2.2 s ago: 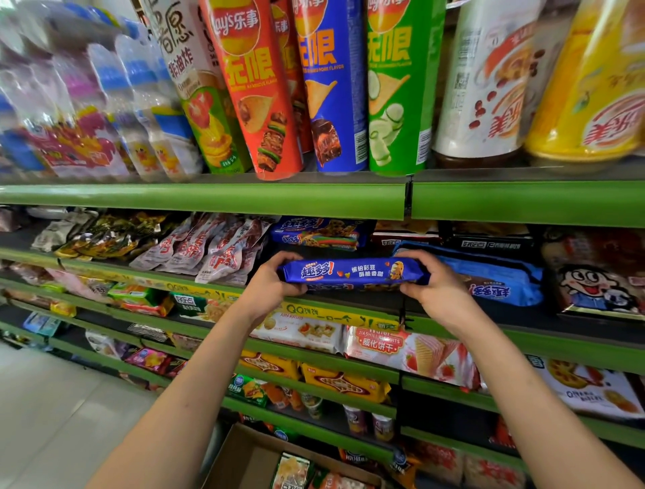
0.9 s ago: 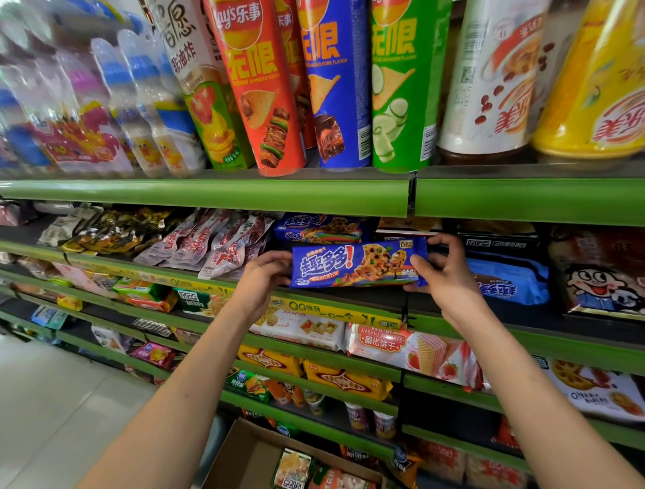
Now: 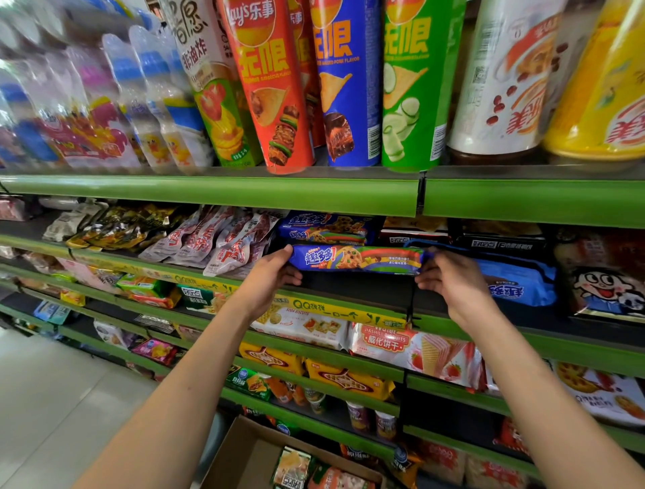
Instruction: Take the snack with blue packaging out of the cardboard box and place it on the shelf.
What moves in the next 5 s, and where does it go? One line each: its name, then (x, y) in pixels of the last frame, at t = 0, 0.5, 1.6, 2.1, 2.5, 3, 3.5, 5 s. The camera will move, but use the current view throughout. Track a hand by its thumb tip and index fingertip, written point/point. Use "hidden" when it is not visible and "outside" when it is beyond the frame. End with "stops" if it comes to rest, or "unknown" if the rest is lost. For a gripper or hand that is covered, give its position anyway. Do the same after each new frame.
dark blue cookie pack: (357, 259) (347, 265) (324, 248) (316, 245) stops
light blue and brown cookie pack: (494, 277) (494, 277) (462, 264) (447, 281) (410, 278) (434, 268) (431, 282) (420, 268)
left hand: (292, 247)/(302, 261) (302, 254)/(309, 242) (318, 261)/(334, 237) (374, 267)/(382, 233) (346, 276)/(347, 252) (421, 307)/(400, 277) (363, 280)/(362, 231) (369, 281)/(351, 253)
right hand: (436, 255)/(423, 253) (407, 273)/(398, 251) (451, 286)/(459, 243) (425, 282)/(420, 257) (463, 310)/(454, 274) (425, 259)/(427, 258) (467, 305)/(433, 270) (506, 241)/(489, 261)

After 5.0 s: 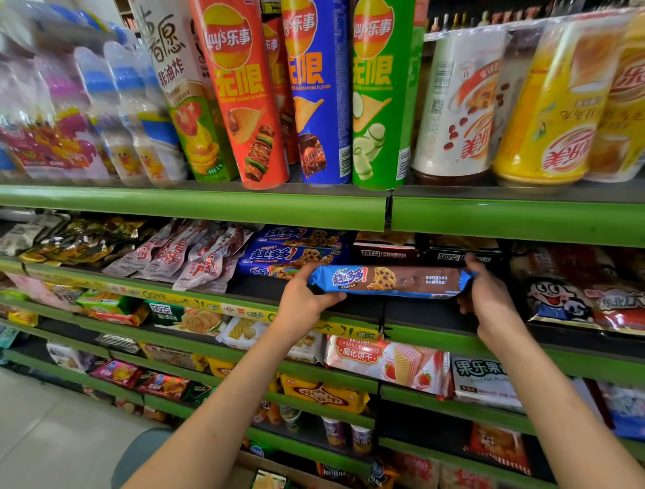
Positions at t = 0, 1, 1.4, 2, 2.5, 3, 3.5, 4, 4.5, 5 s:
light blue and brown cookie pack: (389, 280) (388, 290) (387, 289) (388, 286) (386, 290) (386, 291) (341, 275) (296, 291) (286, 283) (267, 279)
left hand: (343, 293)/(326, 266) (338, 311)/(327, 256) (339, 313)/(327, 263) (342, 306)/(329, 259) (328, 305)/(336, 272) (329, 308)/(337, 275) (282, 259)/(288, 252) (256, 289)/(257, 268) (240, 293)/(249, 282) (236, 315)/(242, 297)
right hand: (468, 254)/(453, 273) (443, 295)/(438, 263) (437, 296)/(437, 267) (441, 296)/(438, 265) (438, 316)/(429, 276) (441, 317)/(431, 280) (392, 280)/(399, 257) (326, 305)/(326, 281) (312, 300)/(314, 280) (303, 308)/(312, 285)

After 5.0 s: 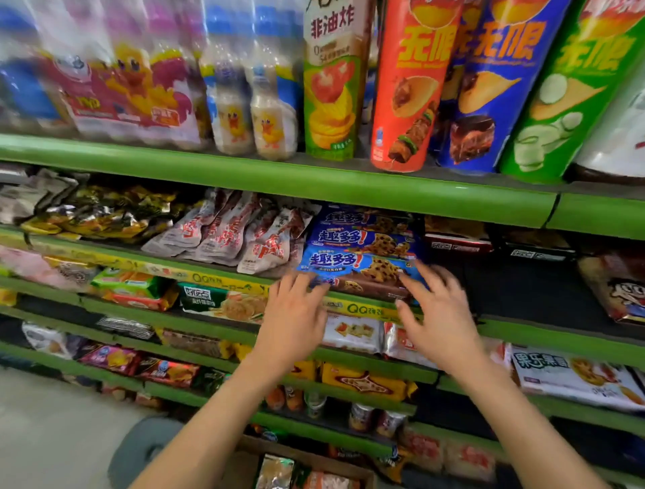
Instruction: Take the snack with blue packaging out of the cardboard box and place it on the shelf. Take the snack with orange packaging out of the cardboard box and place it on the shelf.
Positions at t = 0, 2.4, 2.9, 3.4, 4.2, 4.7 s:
stack of orange biscuit packs: hidden outside outside (261, 453) (576, 465) (452, 379)
orange biscuit pack: hidden outside outside (260, 436) (569, 393) (450, 313)
left hand: (319, 307)/(322, 288) outside outside (216, 419)/(248, 431) (509, 406)/(508, 408) (403, 332)/(424, 334)
right hand: (397, 302)/(400, 277) outside outside (283, 431)/(282, 417) outside/(547, 384) (536, 280)/(480, 311)

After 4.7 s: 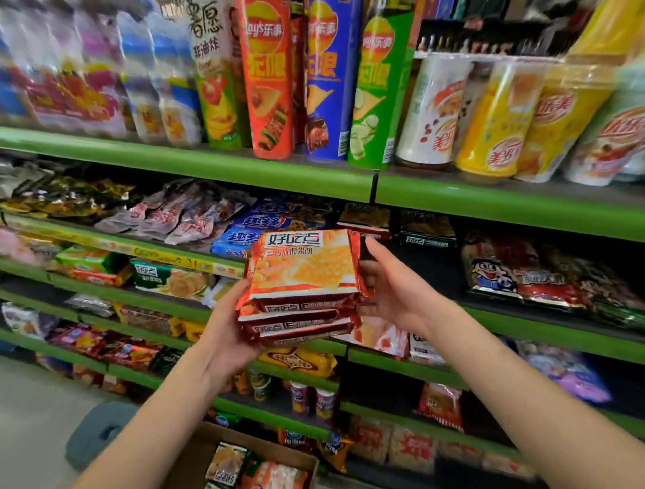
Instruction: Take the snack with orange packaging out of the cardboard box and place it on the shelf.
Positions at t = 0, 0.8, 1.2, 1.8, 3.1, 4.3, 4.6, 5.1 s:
stack of orange biscuit packs: (300, 316) (266, 293) (272, 286) (277, 283) (257, 267) stops
orange biscuit pack: (304, 266) (270, 245) (279, 238) (284, 237) (270, 220) stops
orange biscuit pack: (365, 220) (360, 228) (366, 240) (370, 255) stops
left hand: (259, 275)/(287, 283) (225, 249)/(254, 258) (233, 246)/(262, 252) (245, 246)/(273, 251) (231, 220)/(249, 229) (236, 224)/(256, 234) stops
right hand: (360, 238)/(333, 268) (372, 233)/(361, 224) (377, 257)/(362, 246) (373, 264)/(390, 242) (380, 271)/(386, 247) stops

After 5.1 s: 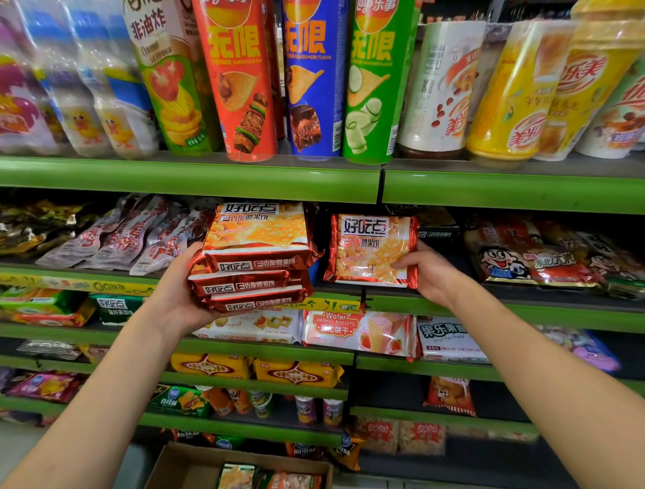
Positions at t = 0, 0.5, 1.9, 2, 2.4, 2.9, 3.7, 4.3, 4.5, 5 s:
stack of orange biscuit packs: (251, 289) (251, 290) (251, 289) (252, 289) (251, 290) (252, 289) (257, 288) (259, 289) (256, 276) (239, 256)
orange biscuit pack: (258, 232) (257, 233) (258, 233) (259, 233) (258, 234) (257, 233) (261, 233) (267, 235) (295, 236) (361, 250)
orange biscuit pack: (373, 250) (373, 249) (373, 249) (373, 249) (367, 247) (355, 248) (343, 219) stops
left hand: (218, 243)/(241, 253) (217, 245)/(242, 253) (218, 249)/(242, 253) (219, 250)/(243, 253) (218, 245)/(244, 254) (218, 243)/(242, 254) (219, 244)/(248, 252) (219, 242)/(247, 254) (231, 239)/(248, 249) (217, 238)/(226, 247)
right hand: (390, 271)/(387, 245) (390, 270)/(385, 244) (389, 267)/(386, 247) (390, 268)/(386, 248) (384, 279)/(388, 233) (369, 273)/(371, 246) (351, 223)/(341, 215) (299, 228)/(294, 251) (323, 252)/(315, 251) (377, 276)/(372, 245)

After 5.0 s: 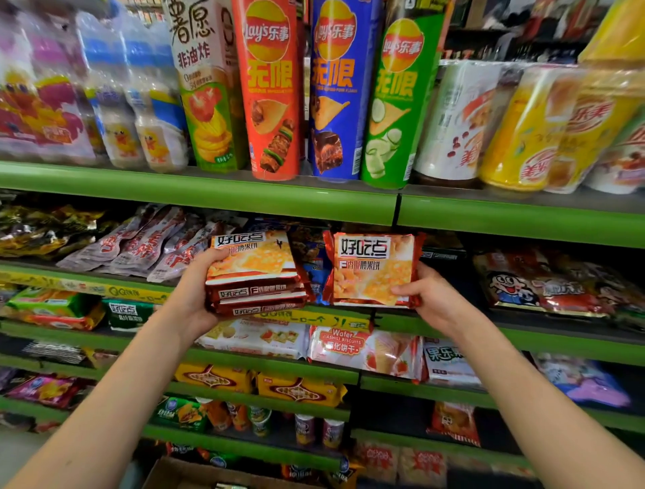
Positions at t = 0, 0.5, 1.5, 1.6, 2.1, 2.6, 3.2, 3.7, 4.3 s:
orange biscuit pack: (373, 269) (374, 271) (374, 270) (374, 270) (374, 271) (376, 275) (368, 273) (363, 238) (358, 232)
right hand: (388, 296)/(384, 265) (387, 299)/(385, 268) (388, 296)/(383, 271) (389, 296)/(383, 271) (389, 295)/(386, 271) (392, 272)/(410, 258) (373, 294)/(371, 270) (377, 245)/(376, 232) (369, 233)/(374, 224)

